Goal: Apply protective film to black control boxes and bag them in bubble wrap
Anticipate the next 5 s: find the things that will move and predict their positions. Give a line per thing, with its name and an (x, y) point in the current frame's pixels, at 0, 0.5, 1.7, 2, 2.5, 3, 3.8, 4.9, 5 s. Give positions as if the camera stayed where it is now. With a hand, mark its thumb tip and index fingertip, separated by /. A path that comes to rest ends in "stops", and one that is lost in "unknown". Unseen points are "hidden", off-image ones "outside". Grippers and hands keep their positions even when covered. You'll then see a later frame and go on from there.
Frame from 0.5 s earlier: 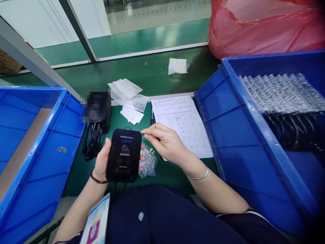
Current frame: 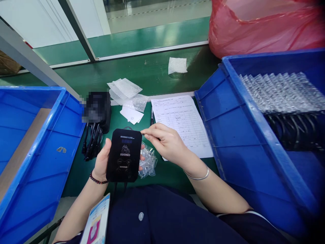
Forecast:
green utility knife: (151, 136) (151, 136) (152, 135) (152, 135) (152, 135) (152, 135) (152, 136) (148, 132) (144, 134)
left hand: (110, 137)/(137, 138) (110, 136)/(137, 137) (110, 136)/(137, 137) (110, 135)/(138, 136) (110, 136)/(137, 137) (110, 135)/(137, 137) (110, 137)/(137, 138) (108, 140)/(128, 137) (108, 141)/(129, 140)
right hand: (148, 134)/(140, 133) (148, 134)/(141, 132) (148, 133)/(141, 132) (148, 133)/(141, 132) (148, 133)/(141, 132) (148, 133)/(141, 132) (149, 134)/(141, 133) (141, 132)/(143, 135) (136, 133)/(138, 134)

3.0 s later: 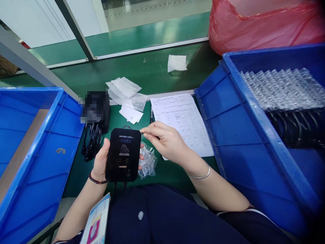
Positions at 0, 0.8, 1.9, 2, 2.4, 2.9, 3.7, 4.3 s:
green utility knife: (151, 135) (151, 136) (147, 132) (143, 134) (142, 133) (142, 133) (139, 140) (140, 130)
left hand: (108, 136)/(136, 137) (109, 138)/(136, 138) (107, 140)/(127, 137) (107, 142)/(129, 140) (109, 144)/(130, 140) (108, 144)/(129, 140) (103, 142)/(125, 136) (107, 145)/(130, 141)
right hand: (147, 133)/(140, 132) (148, 134)/(140, 133) (140, 132)/(142, 136) (135, 133)/(137, 134) (135, 131)/(137, 135) (135, 132)/(136, 133) (133, 137)/(126, 131) (134, 130)/(136, 134)

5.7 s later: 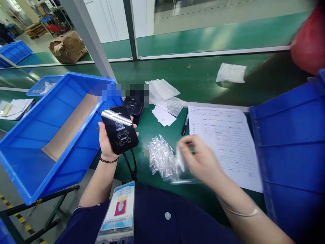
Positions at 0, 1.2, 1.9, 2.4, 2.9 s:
black control box with cables: (120, 130) (203, 118) (284, 100) (230, 114) (186, 127)
bubble wrap bag: (164, 90) (170, 82) (201, 105) (131, 88) (134, 92)
left hand: (101, 120)/(125, 113) (170, 83)/(167, 82) (184, 131)/(182, 122) (129, 99)/(129, 98) (137, 99)/(132, 97)
right hand: (169, 147)/(169, 148) (193, 145)/(177, 145) (213, 126)/(208, 119) (200, 146)/(195, 163) (184, 158)/(173, 165)

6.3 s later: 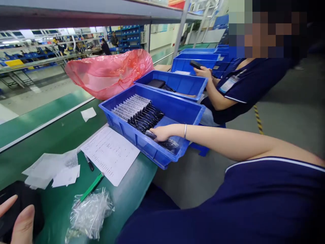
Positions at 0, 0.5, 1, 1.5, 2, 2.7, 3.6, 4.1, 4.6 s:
black control box with cables: (15, 213) outside outside (50, 188) (44, 198) (28, 236) (62, 224) stops
green utility knife: (92, 187) (92, 187) (92, 187) (92, 187) (92, 187) (78, 185) (75, 180) stops

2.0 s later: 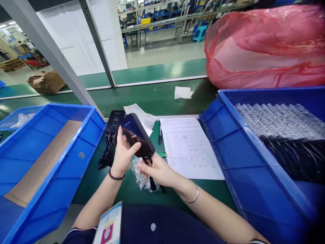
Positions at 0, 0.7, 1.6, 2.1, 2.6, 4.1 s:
black control box with cables: (137, 136) (122, 148) (135, 161) stops
green utility knife: (161, 155) (150, 146) (159, 144) stops
left hand: (137, 140)/(122, 123) (109, 136)/(130, 135) (126, 144)/(144, 148) stops
right hand: (136, 165)/(133, 149) (152, 148)/(147, 144) (155, 143)/(150, 142) stops

